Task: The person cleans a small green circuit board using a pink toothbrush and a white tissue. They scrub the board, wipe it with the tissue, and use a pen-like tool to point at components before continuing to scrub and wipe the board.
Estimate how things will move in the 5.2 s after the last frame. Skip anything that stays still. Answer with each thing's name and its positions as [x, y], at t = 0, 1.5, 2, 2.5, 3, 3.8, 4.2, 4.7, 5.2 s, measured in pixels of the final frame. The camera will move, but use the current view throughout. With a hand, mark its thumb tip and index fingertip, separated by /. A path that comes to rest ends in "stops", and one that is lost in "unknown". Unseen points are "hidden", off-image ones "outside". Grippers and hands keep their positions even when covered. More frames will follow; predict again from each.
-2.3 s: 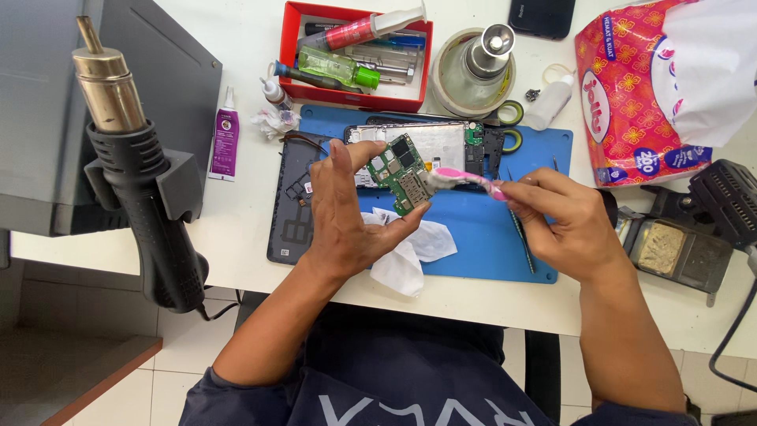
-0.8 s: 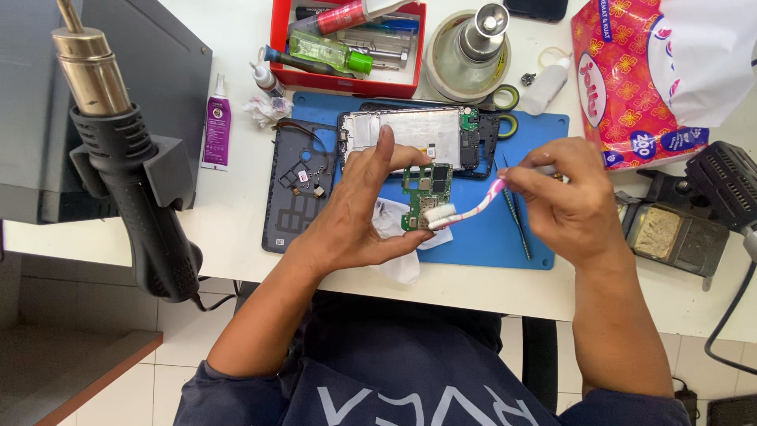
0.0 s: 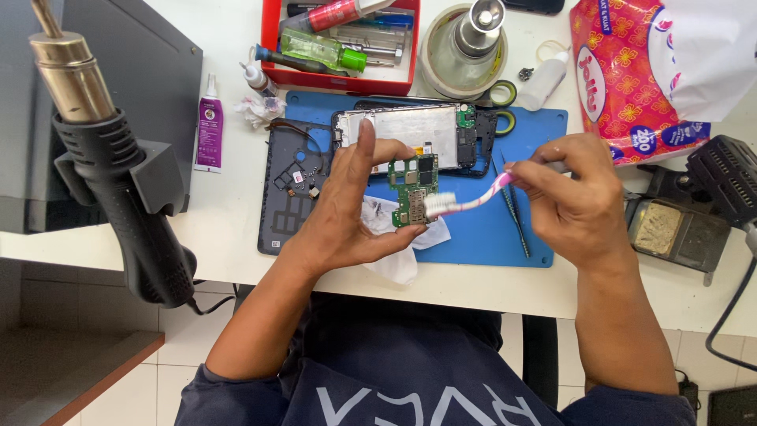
small green circuit board: [414, 189] [393, 169] [391, 164] [394, 165] [393, 164] [396, 162] [406, 166] [408, 166] [387, 151]
pink and white toothbrush: [493, 189] [482, 185] [490, 170] [484, 177] [488, 172] [471, 191] [520, 107] [534, 68] [548, 84]
left hand: [425, 225]/[367, 127] [409, 199]/[321, 134] [408, 193]/[321, 130] [411, 193]/[322, 128] [413, 192]/[328, 127] [413, 189]/[328, 131] [406, 177]/[389, 177] [414, 183]/[401, 152] [402, 174]/[353, 131]
right hand: [523, 170]/[510, 170] [510, 186]/[490, 179] [510, 183]/[494, 175] [508, 186]/[492, 178] [506, 183]/[492, 174] [503, 189]/[485, 179] [532, 143]/[527, 123] [555, 106]/[552, 82] [564, 124]/[553, 102]

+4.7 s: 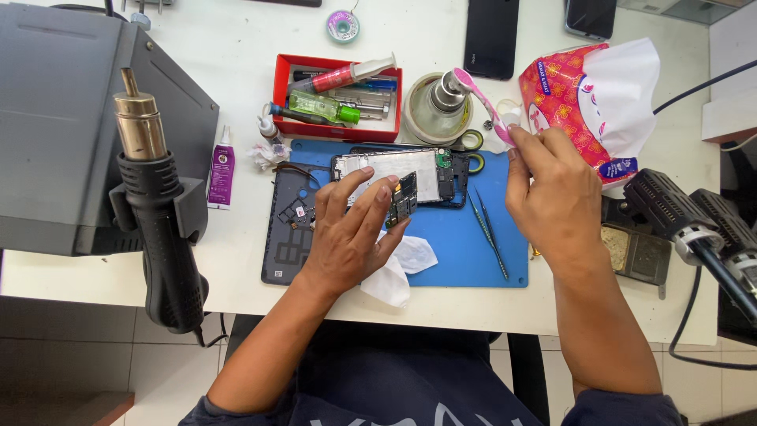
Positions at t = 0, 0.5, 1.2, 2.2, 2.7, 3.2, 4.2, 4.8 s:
small green circuit board: [402, 199] [384, 186] [380, 192] [387, 194] [355, 180] [369, 191] [415, 221] [417, 226]
pink and white toothbrush: [497, 122] [509, 133] [462, 200] [457, 221] [433, 220] [425, 221] [469, 189] [463, 196]
left hand: [406, 214]/[398, 186] [396, 207]/[358, 169] [399, 215]/[316, 162] [406, 222]/[328, 160] [383, 202]/[279, 155] [395, 213]/[313, 180] [421, 245]/[350, 187] [421, 249]/[357, 179]
right hand: [516, 150]/[512, 132] [525, 164]/[515, 147] [484, 212]/[469, 201] [482, 221]/[465, 210] [443, 227]/[438, 223] [440, 231]/[430, 221] [492, 183]/[473, 187] [495, 178]/[476, 182]

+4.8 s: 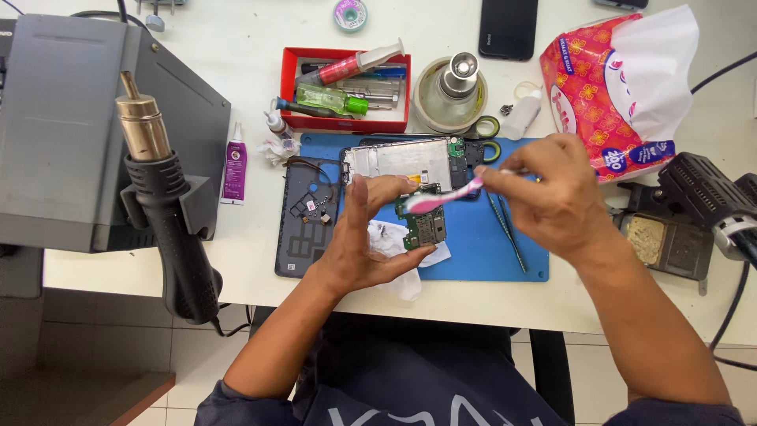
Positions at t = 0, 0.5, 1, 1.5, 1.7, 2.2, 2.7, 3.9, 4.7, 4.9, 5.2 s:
small green circuit board: [422, 218] [422, 215] [414, 206] [424, 191] [419, 189] [422, 188] [433, 204] [443, 188] [444, 188] [443, 183] [444, 198]
pink and white toothbrush: [473, 185] [466, 186] [472, 197] [479, 157] [468, 172] [471, 167] [462, 186] [491, 177] [476, 190] [475, 186] [474, 195]
left hand: [430, 241]/[357, 170] [429, 242]/[353, 166] [422, 237]/[349, 162] [407, 208]/[418, 167] [380, 168]/[429, 198] [382, 173]/[436, 178] [423, 200]/[440, 167] [442, 210]/[449, 163] [453, 213]/[450, 160] [451, 209]/[449, 158] [454, 218]/[441, 160]
right hand: [507, 165]/[487, 170] [506, 167]/[476, 175] [508, 187]/[474, 195] [449, 200]/[456, 168] [439, 206]/[456, 186] [445, 197]/[452, 168] [446, 189]/[450, 185] [453, 185]/[455, 178] [461, 181]/[476, 210] [456, 184]/[457, 193] [456, 183]/[478, 214]

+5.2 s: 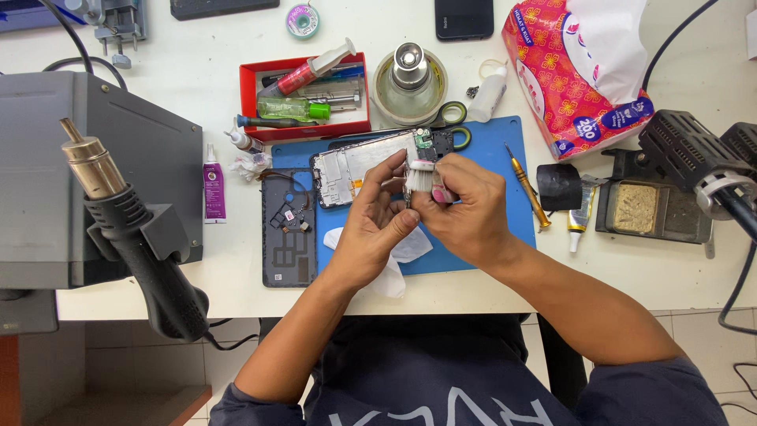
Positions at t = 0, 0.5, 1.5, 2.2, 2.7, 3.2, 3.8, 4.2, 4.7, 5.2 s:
pink and white toothbrush: [435, 186] [446, 185] [475, 134] [460, 135] [459, 137] [456, 142] [442, 166] [432, 177] [429, 192] [439, 199]
left hand: [418, 211]/[402, 154] [416, 213]/[415, 158] [373, 187]/[399, 168] [389, 200]/[396, 195] [393, 204]/[398, 199] [393, 205]/[400, 197] [399, 206]/[401, 198] [393, 204]/[400, 193] [389, 194]/[398, 180] [391, 188]/[404, 177]
right hand: [416, 176]/[442, 204] [418, 177]/[422, 188] [432, 167]/[431, 163] [426, 173]/[424, 180] [422, 174]/[425, 183] [421, 173]/[421, 182] [418, 183]/[418, 193] [413, 185]/[419, 196] [415, 182]/[419, 197] [415, 183]/[418, 188]

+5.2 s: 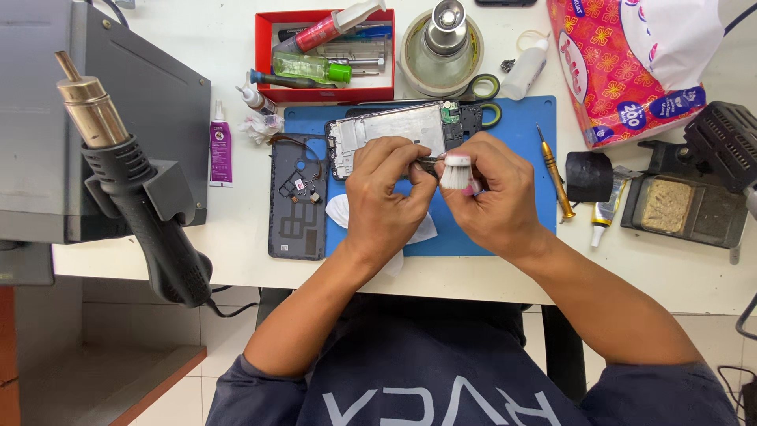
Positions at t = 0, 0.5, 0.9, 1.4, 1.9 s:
small green circuit board: [428, 164] [429, 167] [432, 156] [441, 148] [455, 138]
pink and white toothbrush: [466, 180] [499, 173] [527, 107] [543, 92] [569, 89]
left hand: [414, 165]/[430, 153] [400, 165]/[422, 146] [394, 149]/[407, 127] [383, 149]/[391, 142] [410, 169]/[415, 163]
right hand: [442, 161]/[445, 167] [453, 156]/[456, 159] [464, 142]/[461, 147] [478, 129]/[475, 134] [493, 121]/[489, 123]

